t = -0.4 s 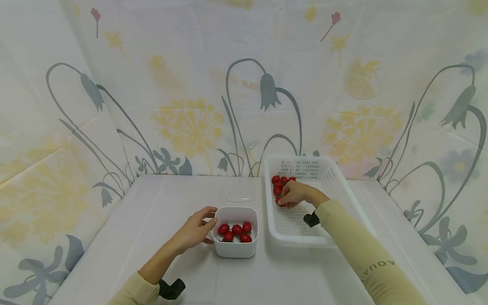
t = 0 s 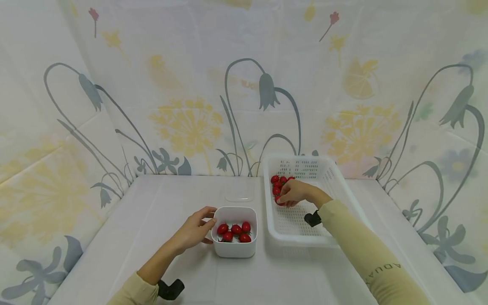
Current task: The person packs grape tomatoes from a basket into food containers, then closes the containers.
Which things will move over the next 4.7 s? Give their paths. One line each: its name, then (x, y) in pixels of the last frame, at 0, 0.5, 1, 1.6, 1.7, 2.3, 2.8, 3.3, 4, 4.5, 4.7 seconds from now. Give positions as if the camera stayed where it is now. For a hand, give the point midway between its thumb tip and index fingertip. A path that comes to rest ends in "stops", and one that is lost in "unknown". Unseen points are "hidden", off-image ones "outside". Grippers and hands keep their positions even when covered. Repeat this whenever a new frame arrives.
red grape tomato: (280, 201) (281, 198) (281, 196) (279, 193) (278, 194) (266, 199) (253, 207) (237, 216) (224, 226) stops
right hand: (282, 202) (281, 200) (283, 197) (281, 193) (280, 193) (268, 201) (255, 208) (239, 217) (225, 227) (226, 232) (226, 232)

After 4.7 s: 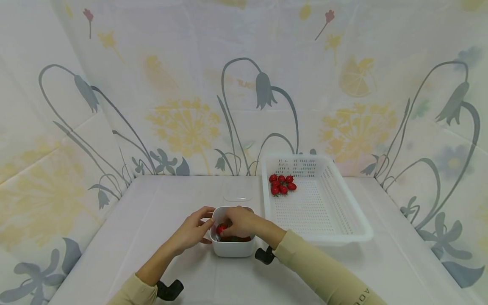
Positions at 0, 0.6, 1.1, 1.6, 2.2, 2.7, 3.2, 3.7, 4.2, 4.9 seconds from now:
right hand: (225, 232) (234, 225) (243, 223) (263, 209) (290, 190) (300, 181) (299, 180) (293, 185) (292, 188) (291, 184)

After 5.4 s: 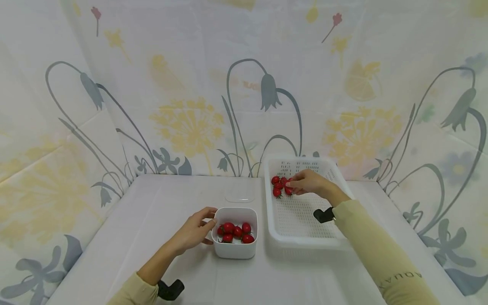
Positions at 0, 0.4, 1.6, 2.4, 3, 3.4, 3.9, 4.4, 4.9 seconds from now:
red grape tomato: (289, 185) (287, 188) (259, 203) (228, 225) stops
right hand: (289, 184) (286, 187) (262, 205) (231, 226) (228, 232) (234, 227) (256, 213) (281, 198) (296, 184)

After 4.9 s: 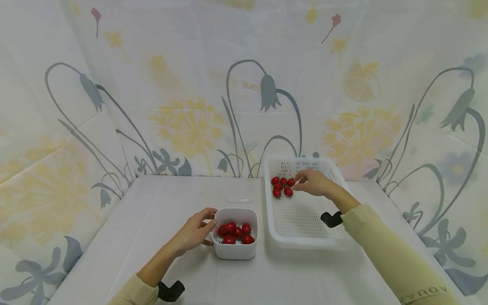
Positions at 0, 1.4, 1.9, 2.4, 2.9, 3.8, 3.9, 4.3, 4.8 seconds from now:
red grape tomato: (288, 192) (287, 193) (285, 193) (283, 191) (280, 194) (253, 207) (250, 208) (232, 218) (223, 230)
right hand: (295, 185) (290, 192) (287, 195) (284, 193) (282, 196) (257, 209) (253, 210) (235, 220) (224, 231)

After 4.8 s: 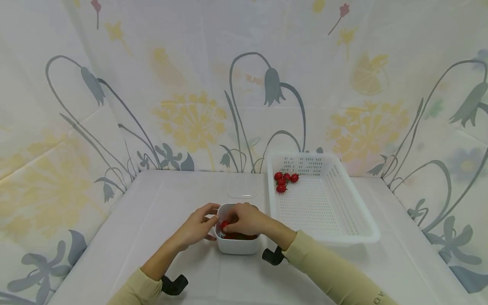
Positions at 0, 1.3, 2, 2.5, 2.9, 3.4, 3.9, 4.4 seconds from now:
right hand: (227, 226) (267, 205) (293, 180) (289, 187) (283, 189) (279, 192) (280, 190) (283, 188)

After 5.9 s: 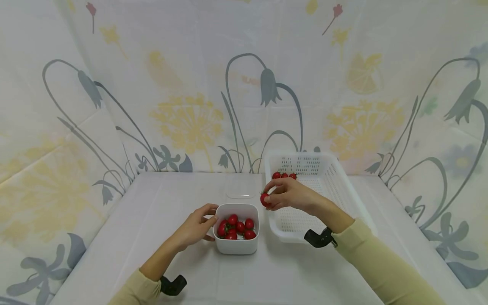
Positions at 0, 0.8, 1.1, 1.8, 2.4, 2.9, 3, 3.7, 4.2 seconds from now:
red grape tomato: (266, 199) (235, 220) (234, 224) (239, 231) stops
right hand: (267, 197) (238, 217) (233, 221) (244, 214) (269, 202) (282, 187) (283, 185) (284, 183) (281, 186)

